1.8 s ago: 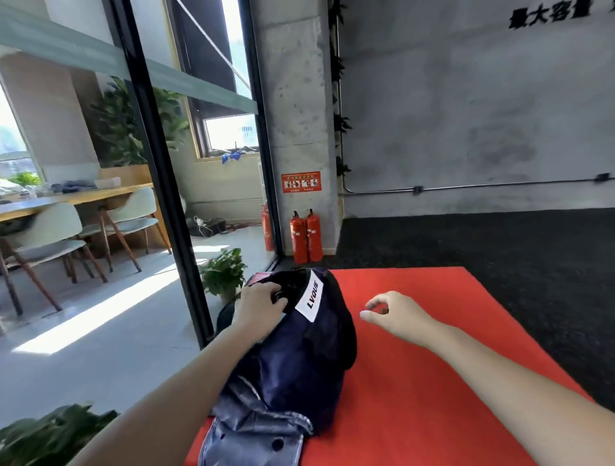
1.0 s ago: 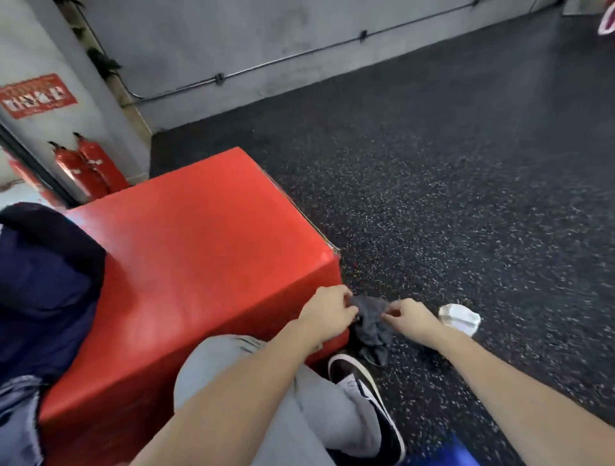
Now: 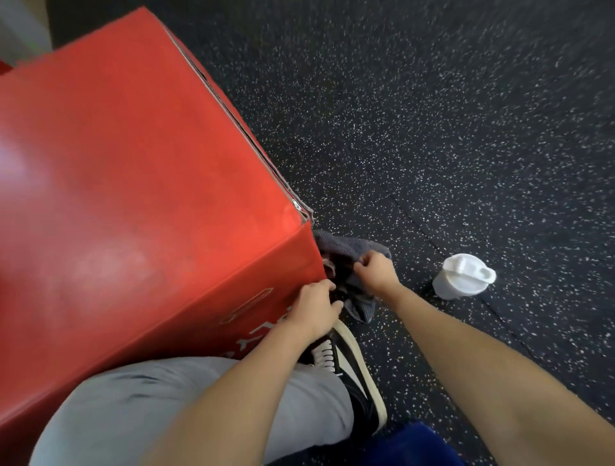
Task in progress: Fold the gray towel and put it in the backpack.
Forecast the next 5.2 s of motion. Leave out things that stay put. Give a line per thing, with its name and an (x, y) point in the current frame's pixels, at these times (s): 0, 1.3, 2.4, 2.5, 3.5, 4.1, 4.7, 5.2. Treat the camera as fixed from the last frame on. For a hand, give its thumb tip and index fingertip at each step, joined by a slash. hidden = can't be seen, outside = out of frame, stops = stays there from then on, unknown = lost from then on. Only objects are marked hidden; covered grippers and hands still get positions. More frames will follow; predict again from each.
gray towel: (351, 267) hidden hidden hidden hidden (66, 249) (160, 194) (164, 211)

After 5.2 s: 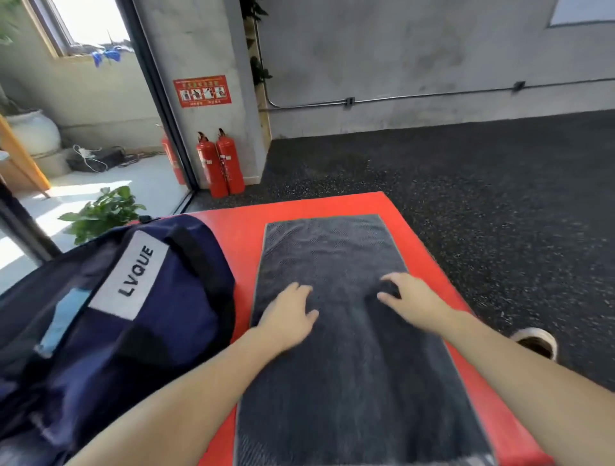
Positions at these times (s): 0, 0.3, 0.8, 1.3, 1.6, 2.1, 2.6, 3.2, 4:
gray towel: (344, 331) (344, 352) (348, 398) outside outside outside (349, 365) (344, 355) (341, 348)
left hand: (316, 310)/(307, 285) (315, 426)/(302, 387) outside outside outside (205, 326)/(186, 361) (269, 310)/(267, 302) (264, 278)/(262, 282) (278, 284)/(270, 279)
right hand: (380, 297)/(384, 283) (410, 398)/(413, 369) outside outside unknown

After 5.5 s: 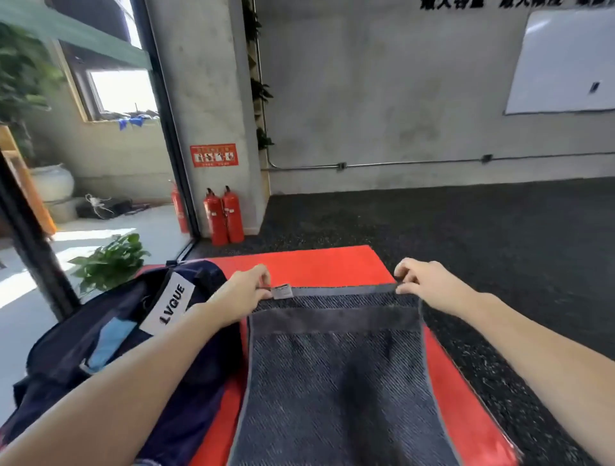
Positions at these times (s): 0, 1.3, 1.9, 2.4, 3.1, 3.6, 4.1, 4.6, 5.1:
gray towel: (338, 380) (337, 422) (356, 407) (340, 422) (336, 458) outside (350, 414) (339, 412) outside
left hand: (269, 295)/(264, 287) (268, 454)/(266, 432) (294, 395)/(304, 373) outside/(320, 441) outside (312, 398)/(310, 402) (319, 384)/(303, 348) (330, 393)/(338, 369) (292, 427)/(301, 421)
right hand: (398, 293)/(399, 286) (420, 456)/(420, 439) outside/(351, 444) outside/(374, 433) (386, 442)/(384, 429) (380, 386)/(381, 393) (365, 360)/(371, 372) (357, 400)/(352, 380) (321, 428)/(314, 405)

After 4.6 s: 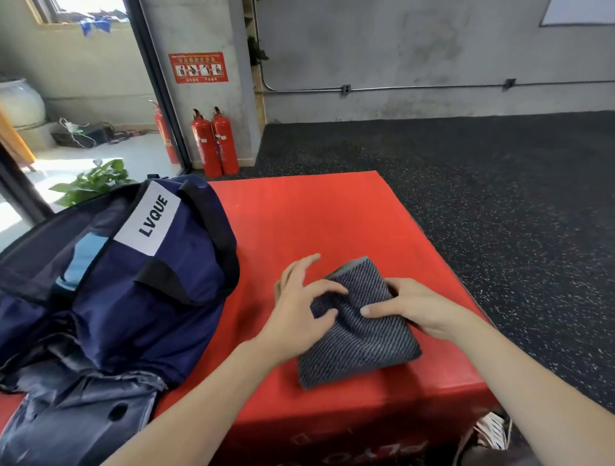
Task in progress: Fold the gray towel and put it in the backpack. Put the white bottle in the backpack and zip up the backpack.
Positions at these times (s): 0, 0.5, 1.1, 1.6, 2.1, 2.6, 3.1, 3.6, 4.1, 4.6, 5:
navy blue backpack: (115, 293) (115, 293) (115, 293) (115, 293) (115, 293) (171, 304) (164, 276) (210, 250) (341, 247) (320, 265) (287, 243)
gray towel: (356, 325) (317, 366) (148, 314) (17, 214) (165, 231) (313, 213) stops
left hand: (335, 310)/(346, 286) (296, 342)/(306, 336) (74, 342)/(42, 289) outside (113, 244)/(128, 213) (61, 205)/(69, 198) outside/(2, 139) (12, 91)/(38, 87) (215, 156)/(218, 167) (352, 199)/(335, 176) outside
right hand: (364, 317)/(358, 298) (327, 343)/(319, 321) (125, 297)/(147, 278) (55, 200)/(54, 204) (160, 215)/(185, 209) (164, 213)/(192, 226) (140, 157)/(166, 157) (193, 98)/(218, 98) (299, 120)/(314, 109) (418, 202)/(416, 196) outside

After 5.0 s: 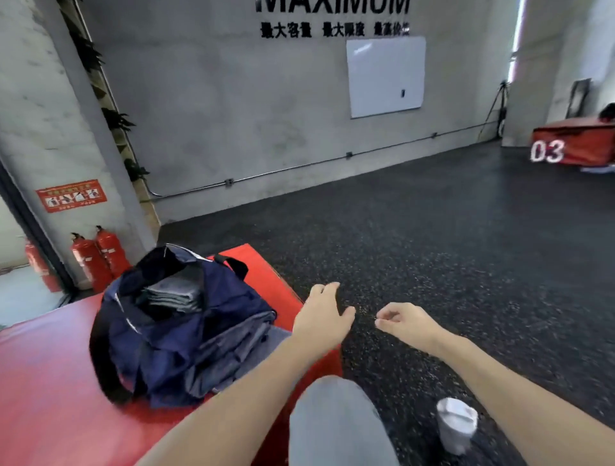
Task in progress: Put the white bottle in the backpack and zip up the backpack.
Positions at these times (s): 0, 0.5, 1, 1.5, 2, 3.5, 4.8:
navy blue backpack: (183, 327) (183, 327) (183, 327) (183, 327) (183, 327) (193, 328) (211, 345)
white bottle: (456, 425) (456, 425) (453, 416) (432, 354) (284, 313) (204, 314) hidden
left hand: (351, 306)/(335, 282) (444, 393)/(425, 365) (439, 408)/(424, 386) (408, 362)/(397, 339) (221, 323)/(228, 313) (189, 273)/(200, 272) (147, 278)/(157, 268)
right hand: (375, 323)/(377, 322) (465, 421)/(473, 406) (448, 427)/(457, 398) (428, 367)/(435, 335) (279, 323)/(288, 281) (193, 335)/(210, 304) (187, 272)/(190, 271)

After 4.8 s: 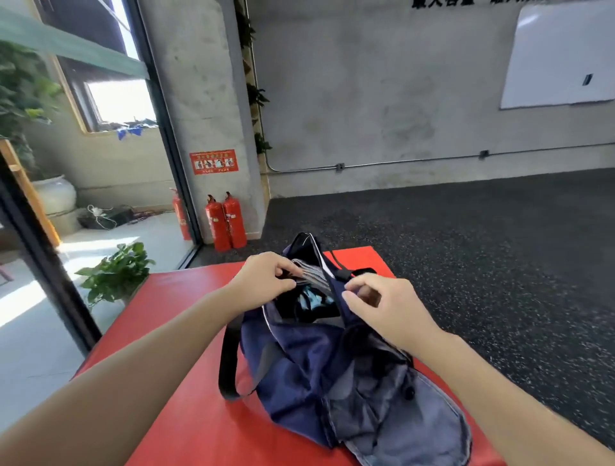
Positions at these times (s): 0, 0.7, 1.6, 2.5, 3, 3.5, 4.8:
navy blue backpack: (317, 351) (326, 331) (326, 327) (334, 325) (328, 327) (322, 323) (317, 336)
left hand: (293, 285)/(304, 275) (271, 258)/(275, 249) (268, 250)/(274, 244) (274, 254)/(282, 254) (293, 267)/(300, 261) (299, 268)/(307, 262) (338, 308)/(348, 298)
right hand: (347, 296)/(348, 294) (280, 253)/(278, 246) (270, 242)/(266, 243) (289, 250)/(287, 251) (298, 255)/(295, 255) (322, 260)/(321, 260) (382, 329)/(387, 327)

